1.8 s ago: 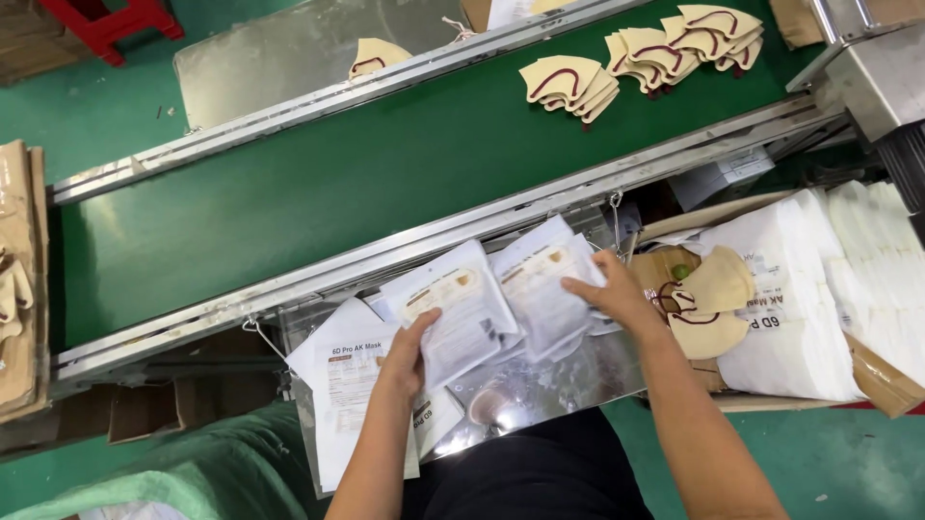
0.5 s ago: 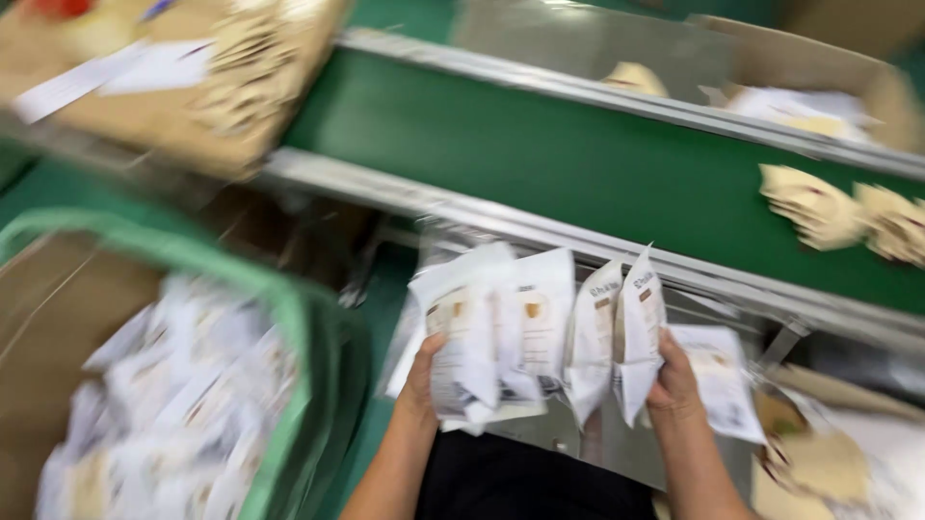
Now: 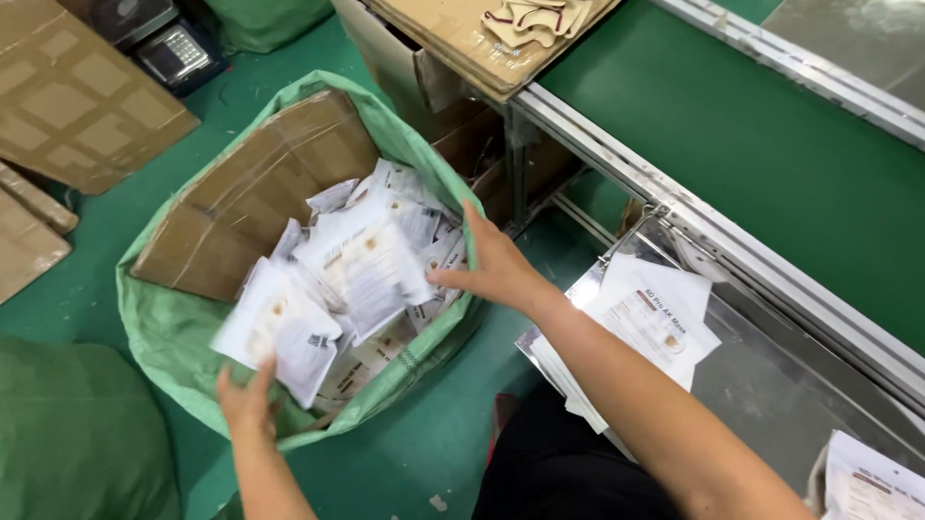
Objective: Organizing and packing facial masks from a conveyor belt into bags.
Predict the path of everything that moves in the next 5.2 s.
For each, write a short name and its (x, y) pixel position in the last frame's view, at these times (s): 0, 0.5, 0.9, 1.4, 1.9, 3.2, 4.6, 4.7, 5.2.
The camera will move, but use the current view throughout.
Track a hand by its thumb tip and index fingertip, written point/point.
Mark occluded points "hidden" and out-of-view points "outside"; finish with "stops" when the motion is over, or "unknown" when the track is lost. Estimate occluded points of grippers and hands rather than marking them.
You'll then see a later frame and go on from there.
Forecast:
stack of beige masks: outside outside outside outside outside (900, 421) (828, 493) (848, 502) outside
left hand: (280, 365)/(247, 366) (509, 249)/(501, 231) (769, 347)/(788, 331) (788, 325)/(800, 312) (919, 244)/(918, 230) (905, 378)/outside (833, 456)/(846, 479) (855, 461)/(871, 487) outside
right hand: (442, 285)/(464, 203) (871, 298)/(868, 281) outside outside outside outside outside outside outside

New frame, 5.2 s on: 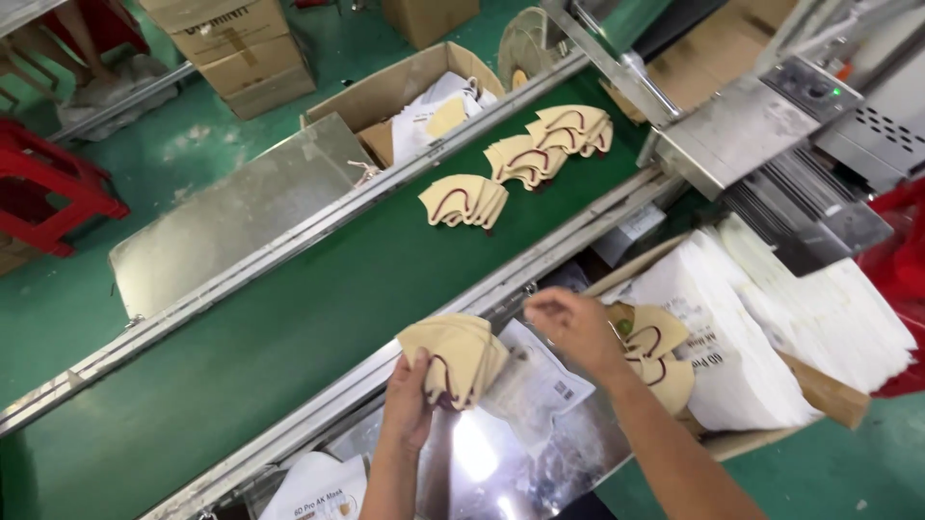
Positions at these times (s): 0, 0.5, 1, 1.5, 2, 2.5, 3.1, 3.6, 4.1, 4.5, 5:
stack of beige masks: (452, 357) (398, 330) (444, 271) (449, 267) (438, 273) (405, 297) (368, 309) (378, 310) (424, 278) (350, 398) (424, 480)
small pile of beige masks: (572, 130) (572, 130) (572, 130) (563, 139) (531, 177) (478, 232) hidden hidden hidden hidden hidden
left hand: (424, 352)/(435, 344) (367, 309)/(383, 312) (436, 273)/(427, 261) (440, 274)/(431, 264) (430, 283)/(417, 273) (396, 294)/(384, 287) (392, 323)/(322, 260) (390, 338)/(358, 281) (277, 349)/(265, 327) (200, 397)/(210, 387) (432, 485)/(411, 431)
right hand: (527, 318)/(521, 308) (465, 227)/(459, 212) (514, 193)/(517, 176) (544, 182)/(540, 141) (548, 179)/(538, 169) (485, 245)/(481, 235) (366, 341)/(355, 250) (366, 342)/(359, 275) (366, 314)/(364, 289) (343, 364)/(354, 351) (431, 443)/(428, 418)

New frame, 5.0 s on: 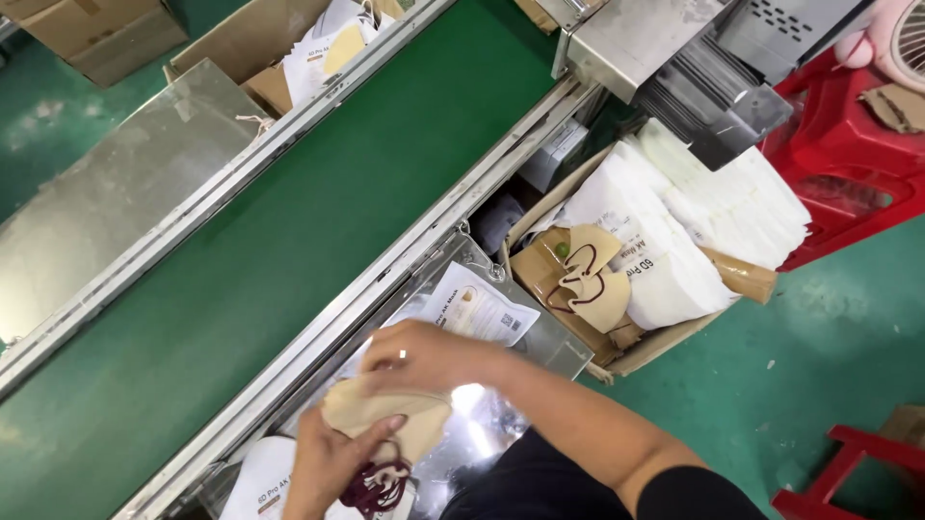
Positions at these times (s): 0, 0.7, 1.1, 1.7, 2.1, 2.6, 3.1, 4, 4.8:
stack of beige masks: (384, 419) (406, 432) (404, 443) (399, 431) (398, 415) (409, 370) (378, 417) (428, 353) (381, 393)
white mask pouch: hidden outside outside outside outside outside (398, 505) (408, 459) (404, 443)
left hand: (395, 422)/(364, 378) (375, 411)/(402, 387) (415, 454)/(381, 419) (417, 455)/(374, 411) (351, 462)/(306, 441) (292, 483)/(287, 477) (384, 461)/(367, 452) (410, 443)/(412, 425) (397, 431)/(379, 415)
right hand: (382, 382)/(375, 360) (537, 294)/(525, 274) (440, 427)/(403, 384) (403, 473)/(383, 401) (403, 428)/(388, 391) (402, 373)/(399, 338) (387, 447)/(369, 400) (435, 367)/(401, 340) (412, 415)/(370, 383)

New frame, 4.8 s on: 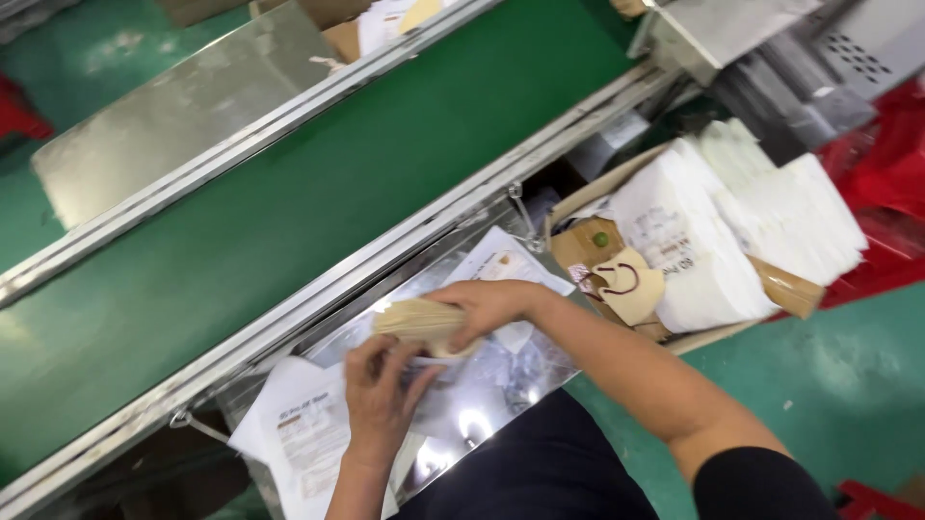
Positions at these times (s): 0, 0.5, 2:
white mask pouch: (441, 368) (422, 372) (415, 389)
left hand: (433, 360)/(420, 340) (425, 360)/(401, 338) (399, 349)/(398, 350)
right hand: (448, 349)/(413, 314) (456, 355)/(421, 326) (415, 365)/(421, 352)

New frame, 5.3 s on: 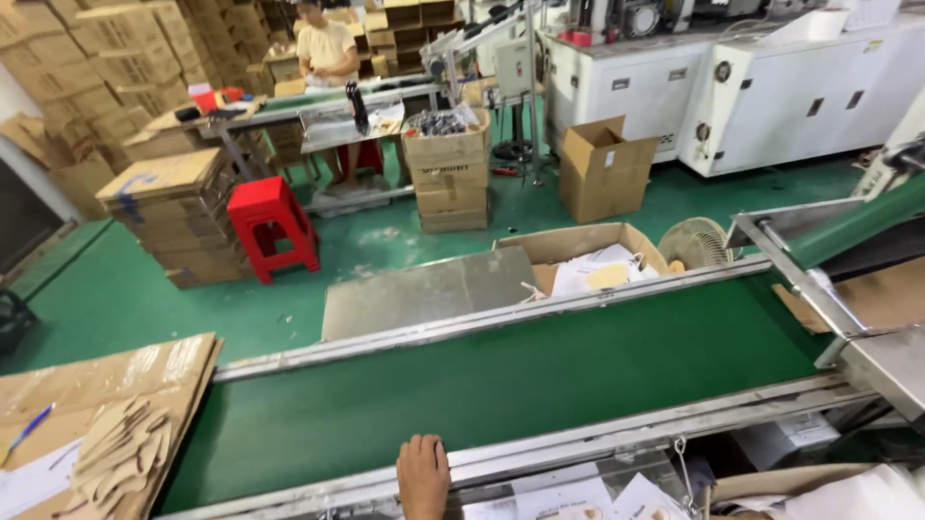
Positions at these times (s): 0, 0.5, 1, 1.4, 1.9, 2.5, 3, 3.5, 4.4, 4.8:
small green fruit: hidden hidden hidden (857, 519) outside outside outside stops
left hand: (440, 442)/(438, 438) (440, 444)/(437, 439) (442, 465)/(440, 458) (431, 469)/(430, 464) (431, 467)/(431, 464) (445, 462)/(443, 460) outside outside outside outside

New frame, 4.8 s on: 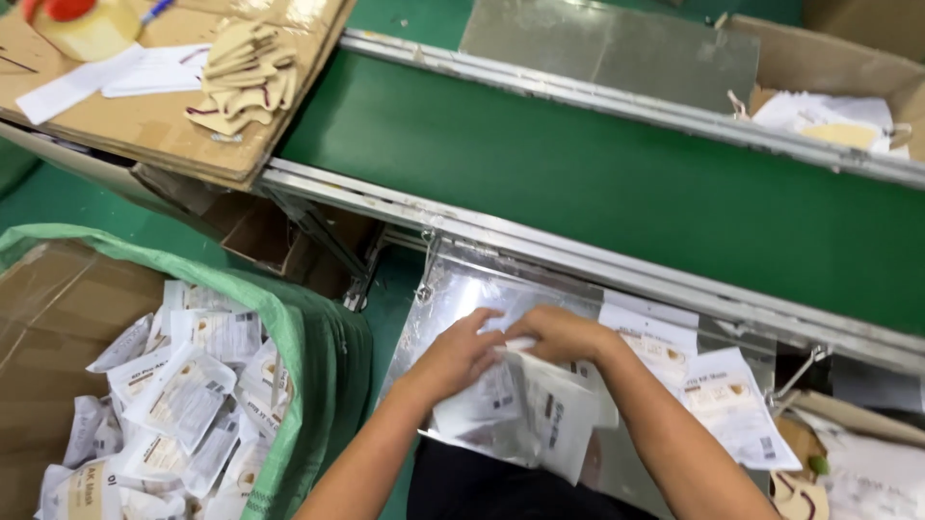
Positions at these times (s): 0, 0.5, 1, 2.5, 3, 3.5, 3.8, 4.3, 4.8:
stack of empty white pouches: (520, 404) (474, 348) (516, 351) (503, 336) stops
left hand: (500, 356)/(507, 339) (438, 330)/(442, 328) (459, 336)/(470, 321) (205, 449)/(191, 398) (194, 476)/(150, 480) (284, 465)/(268, 449) (302, 398)/(291, 384) (573, 302)/(572, 271) (598, 247)/(585, 249)
right hand: (521, 354)/(504, 341) (571, 345)/(556, 356) (543, 336)/(526, 330) unknown

